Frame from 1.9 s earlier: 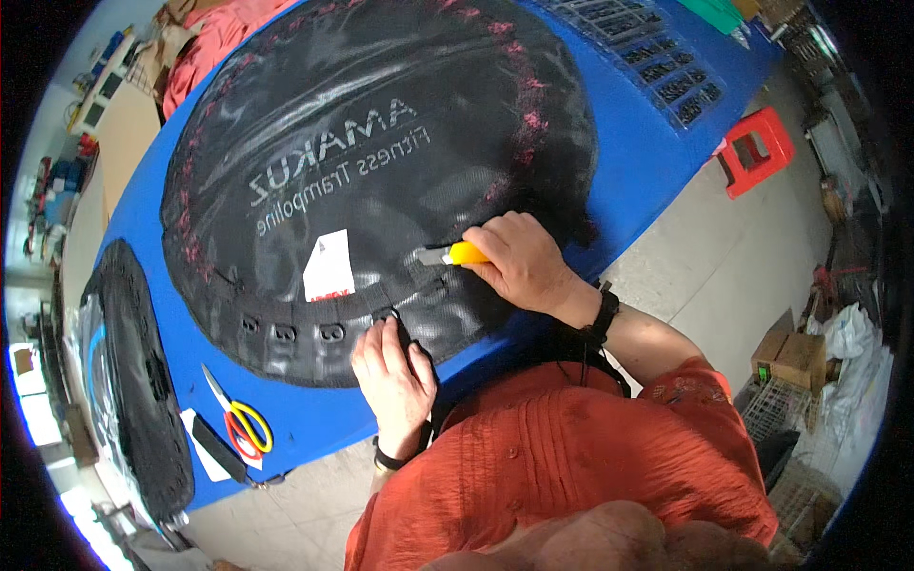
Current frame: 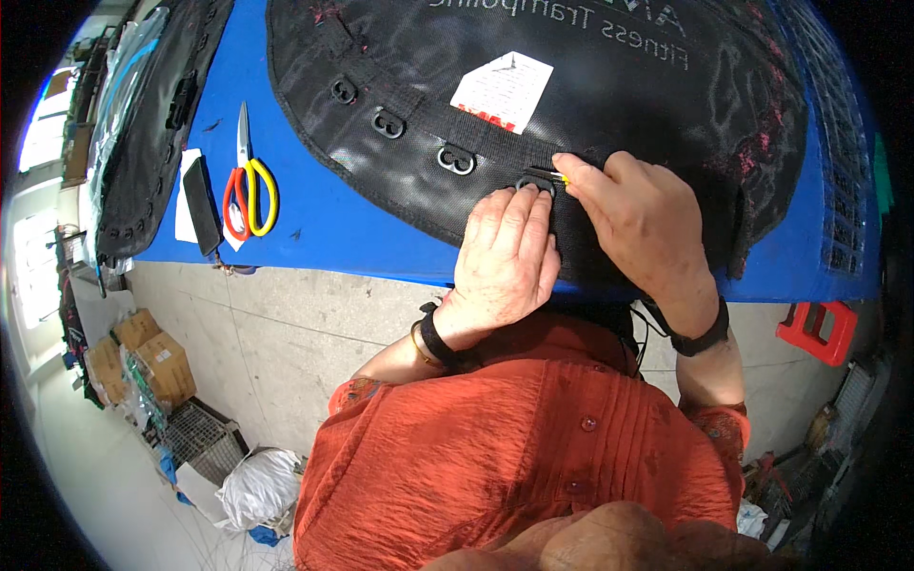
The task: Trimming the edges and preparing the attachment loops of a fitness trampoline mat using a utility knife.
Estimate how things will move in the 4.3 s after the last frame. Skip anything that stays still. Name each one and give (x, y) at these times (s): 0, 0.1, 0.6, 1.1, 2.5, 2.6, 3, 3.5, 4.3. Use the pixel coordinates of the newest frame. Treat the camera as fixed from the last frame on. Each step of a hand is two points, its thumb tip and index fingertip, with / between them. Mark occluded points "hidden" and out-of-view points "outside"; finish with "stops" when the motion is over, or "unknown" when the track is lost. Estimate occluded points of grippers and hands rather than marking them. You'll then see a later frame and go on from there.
yellow utility knife: (563, 178) (563, 178) (563, 177) (584, 183) (554, 177) (558, 178) (574, 181) (588, 182) (549, 173)
right hand: (588, 191)/(568, 165) (591, 191)/(571, 165) (597, 192)/(578, 166) (615, 202)/(598, 171) (597, 189)/(572, 163) (599, 189)/(576, 165) (600, 193)/(591, 172) (620, 199)/(609, 181) (591, 187)/(569, 161)

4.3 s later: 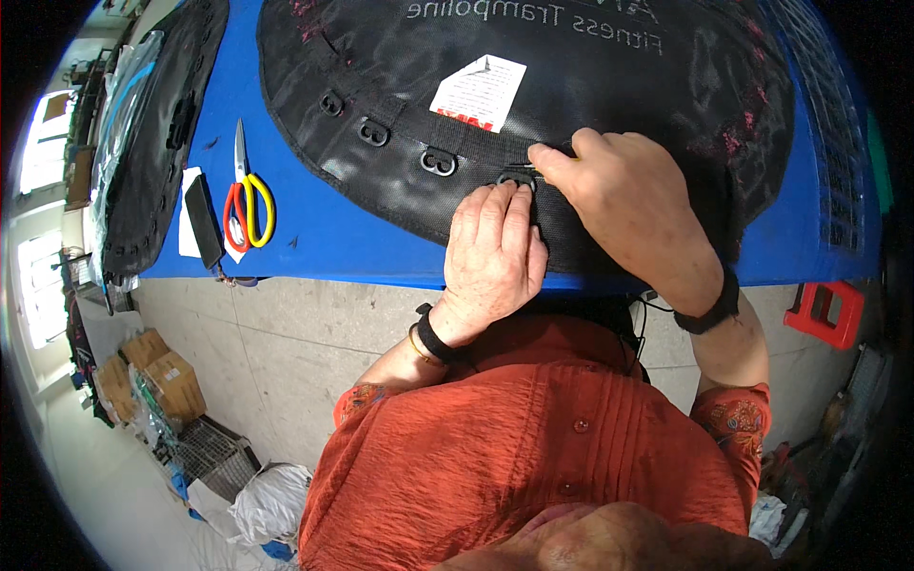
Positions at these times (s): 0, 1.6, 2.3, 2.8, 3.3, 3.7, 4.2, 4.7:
yellow utility knife: (531, 168) (522, 165) (542, 170) (526, 167) (551, 172) (616, 164) (642, 182) (664, 187)
right hand: (573, 178)/(550, 155) (571, 175)/(547, 156) (575, 178)/(563, 164) (570, 179)/(556, 164) (586, 185)/(574, 168) (624, 182)/(623, 154) (645, 192)/(649, 163) (665, 197)/(680, 167)

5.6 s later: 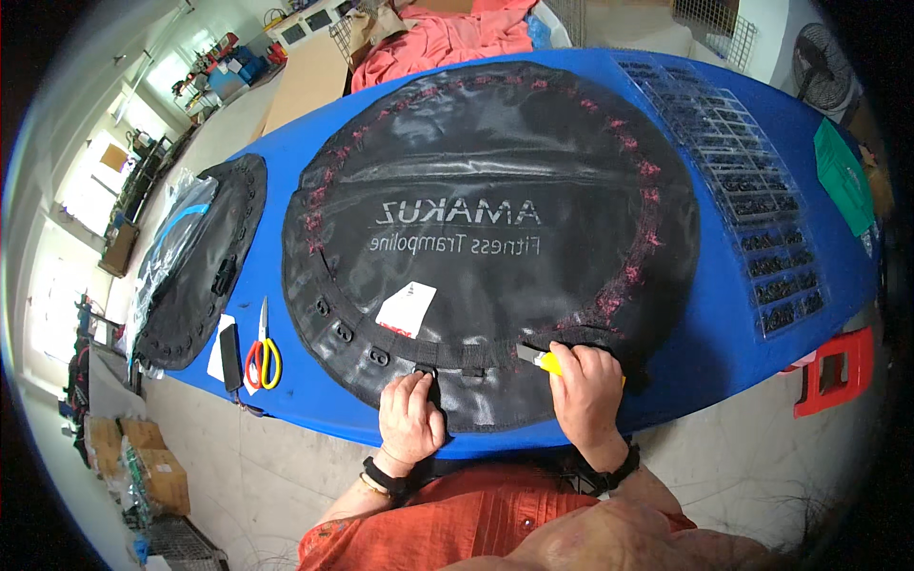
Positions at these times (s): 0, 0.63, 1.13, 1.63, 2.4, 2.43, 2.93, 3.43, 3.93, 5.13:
yellow utility knife: (550, 363) (557, 352) (567, 336) (567, 340) (558, 345) (559, 345) (558, 348) (556, 349) (559, 348) (572, 350)
left hand: (432, 406)/(427, 375) (442, 395)/(434, 366) (454, 382)/(444, 356) (451, 386)/(442, 362) (444, 390)/(437, 364) (442, 391)/(435, 364) (437, 389)/(432, 361) (435, 389)/(429, 362) (436, 393)/(431, 365) (446, 396)/(438, 367)
right hand: (556, 373)/(557, 344) (559, 360)/(562, 338) (566, 344)/(569, 327) (566, 347)/(569, 329) (564, 354)/(566, 334) (561, 354)/(563, 334) (560, 357)/(564, 336) (555, 358)/(561, 339) (561, 355)/(562, 338) (571, 356)/(569, 334)

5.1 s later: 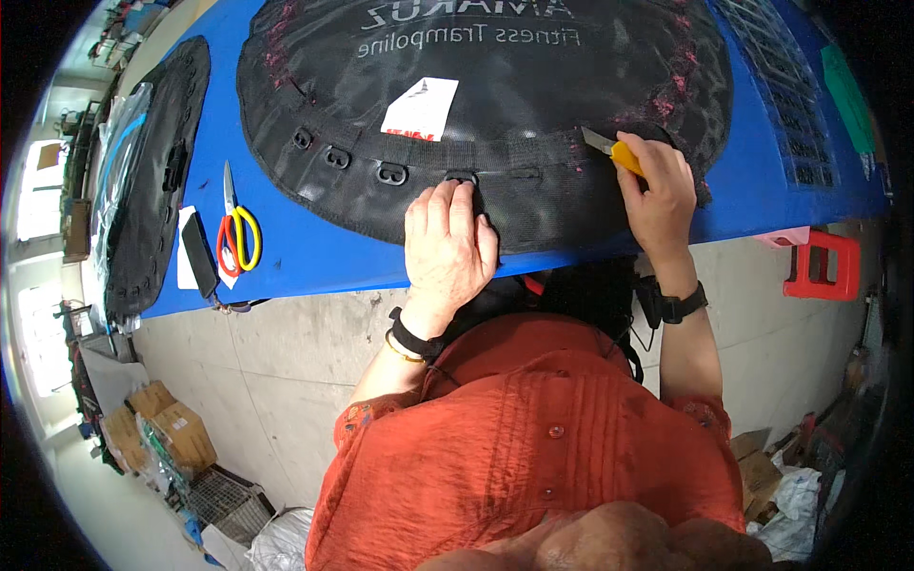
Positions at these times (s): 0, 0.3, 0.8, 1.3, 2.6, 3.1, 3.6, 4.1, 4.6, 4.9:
yellow utility knife: (624, 156) (623, 155) (558, 155) (501, 166) (492, 180) (503, 178) (512, 175) (490, 178) stops
right hand: (621, 164)/(622, 135) (620, 162)/(621, 133) (560, 160)/(552, 128) (509, 175)/(505, 155) (519, 191)/(491, 159) (530, 193)/(501, 158) (538, 190)/(511, 156) (514, 192)/(488, 157) stops

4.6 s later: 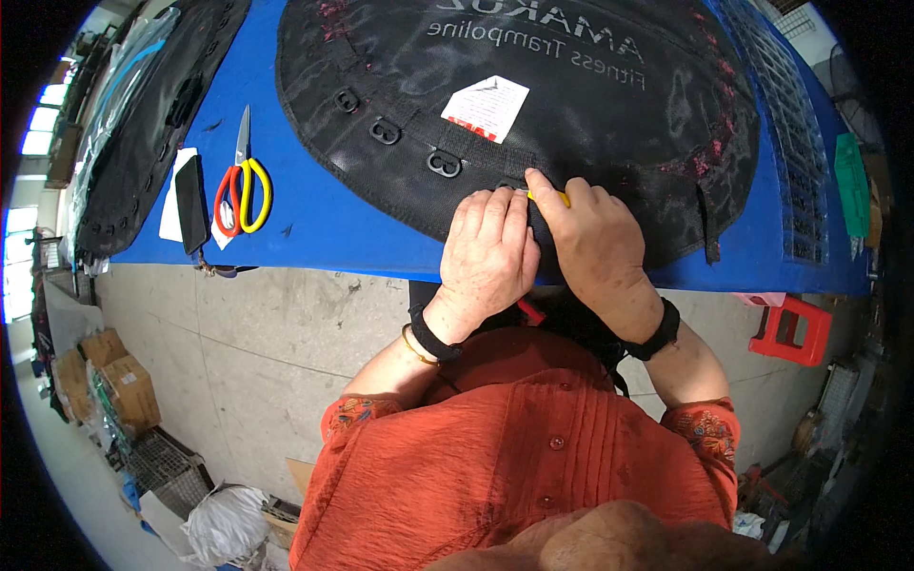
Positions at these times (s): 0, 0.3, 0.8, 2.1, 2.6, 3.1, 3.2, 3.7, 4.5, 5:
yellow utility knife: (534, 196) (535, 195) (548, 195) (550, 202) (561, 204) (549, 198) (540, 194) (536, 190) (532, 194) (573, 206)
right hand: (550, 214)/(535, 175) (552, 215)/(539, 177) (566, 217)/(552, 176) (567, 221)/(557, 184) (579, 225)/(568, 186) (568, 221)/(555, 180) (560, 216)/(547, 177) (551, 210)/(541, 174) (547, 217)/(539, 178) (588, 219)/(577, 189)

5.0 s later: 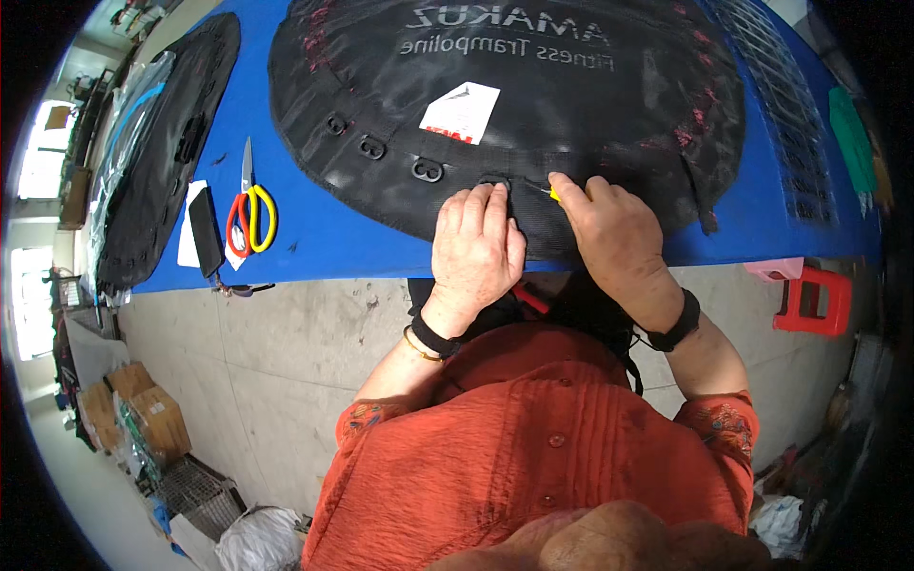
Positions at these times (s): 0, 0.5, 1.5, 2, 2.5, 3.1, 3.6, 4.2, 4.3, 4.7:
yellow utility knife: (554, 194) (559, 167) (605, 126) (626, 158) stops
right hand: (572, 205)/(557, 177) (556, 182)/(560, 144) (592, 162)/(600, 127) (598, 241)/(602, 230) (735, 364)/(748, 356) (807, 461)/(806, 447) (798, 445)/(805, 431) (799, 439)/(806, 410) (795, 439)/(800, 410) (745, 346)/(760, 321)

